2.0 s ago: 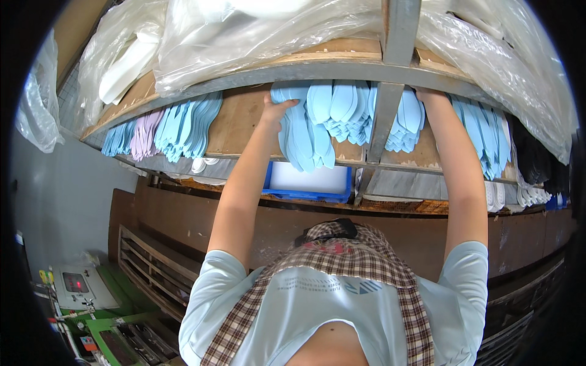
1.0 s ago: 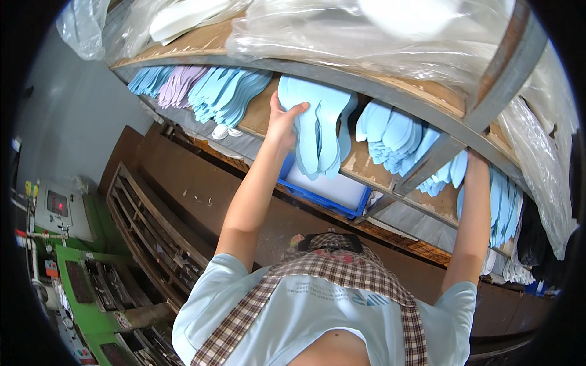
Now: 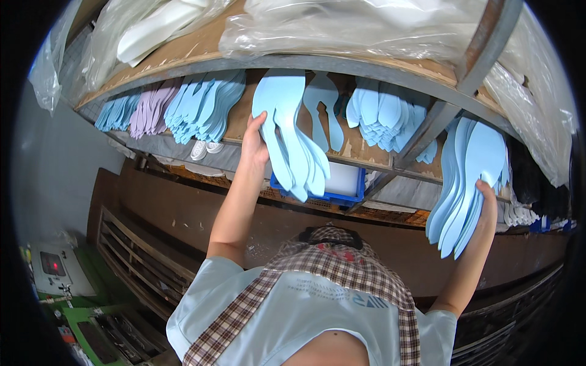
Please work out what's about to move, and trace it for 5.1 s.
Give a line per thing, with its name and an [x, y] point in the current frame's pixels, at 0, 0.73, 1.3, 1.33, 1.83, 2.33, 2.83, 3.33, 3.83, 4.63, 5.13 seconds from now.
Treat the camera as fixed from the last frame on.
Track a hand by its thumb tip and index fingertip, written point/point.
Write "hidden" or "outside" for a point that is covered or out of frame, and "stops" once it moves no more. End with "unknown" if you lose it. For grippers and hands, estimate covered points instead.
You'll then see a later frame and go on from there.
stack of light blue shoe uppers: [287, 124] [310, 106] [299, 102] [298, 101] [343, 167] [437, 182] [430, 109] [396, 96] [395, 104] [423, 120] [423, 120]
stack of long light blue shoe uppers: [470, 178] [457, 222] [455, 228] [456, 228] [470, 223] [481, 240] [478, 246] [469, 258] [475, 241] [468, 174] [429, 121]
left hand: [267, 113]/[268, 105] [314, 94]/[301, 85] [307, 88]/[286, 78] [302, 87]/[281, 78] [348, 186]/[338, 137] [449, 197]/[440, 144] [447, 73]/[433, 49] [417, 61]/[402, 48] [408, 70]/[394, 60] [448, 187]/[454, 166] [353, 228]/[356, 205]
right hand: [477, 182]/[470, 174] [450, 250]/[455, 227] [448, 254]/[453, 232] [449, 254]/[454, 232] [464, 255]/[466, 231] [473, 269]/[474, 245] [469, 275]/[470, 253] [459, 283]/[461, 265] [464, 274]/[466, 252] [475, 174]/[468, 157] [428, 74]/[420, 71]

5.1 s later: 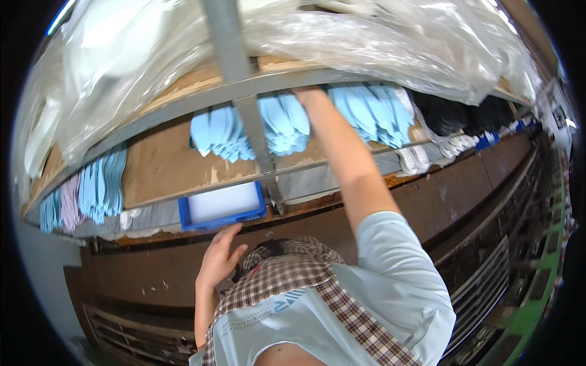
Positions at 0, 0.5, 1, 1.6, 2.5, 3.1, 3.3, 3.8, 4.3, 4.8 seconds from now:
thin stack of light blue shoe uppers: hidden [106, 172] [106, 172] [120, 153] [69, 241] [70, 264] [72, 264] [99, 194] [153, 143] [79, 189]
left hand: [245, 248]/[239, 226] [256, 257]/[252, 237] [216, 278]/[212, 260] [171, 293]/[166, 280] [73, 246]/[66, 235] [74, 271]/[68, 264] [75, 271]/[71, 268] [92, 264]/[90, 258] [111, 264]/[111, 258] [123, 289]/[123, 281]
right hand: [274, 61]/[268, 61] [297, 69]/[294, 71] [227, 171]/[226, 167] [117, 137]/[128, 119] [75, 240]/[72, 219] [76, 263]/[71, 242] [79, 262]/[73, 241] [91, 175]/[95, 160] [141, 120]/[148, 104] [79, 190]/[78, 186]

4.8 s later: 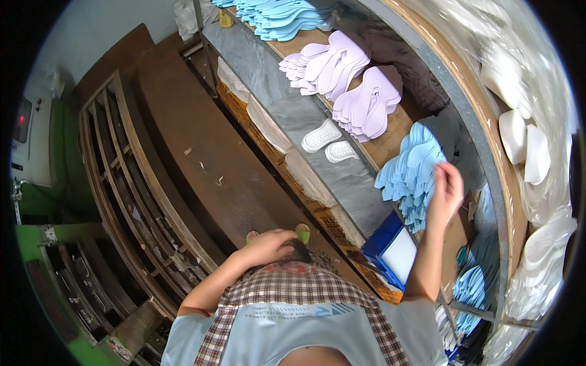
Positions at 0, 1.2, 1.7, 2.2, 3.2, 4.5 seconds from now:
stack of lilac shoe uppers: [371, 101] [333, 83] [255, 53] [237, 53] [387, 118] hidden
left hand: [292, 250]/[295, 236] [268, 93]/[275, 64] [231, 52]/[246, 32] [216, 47]/[227, 34] [186, 150]/[187, 147] [135, 129]/[135, 133]
right hand: [438, 169]/[440, 163] [337, 97]/[356, 74] [246, 72]/[287, 52] [230, 83]/[233, 65] [394, 116]/[414, 117] [147, 53]/[145, 53]

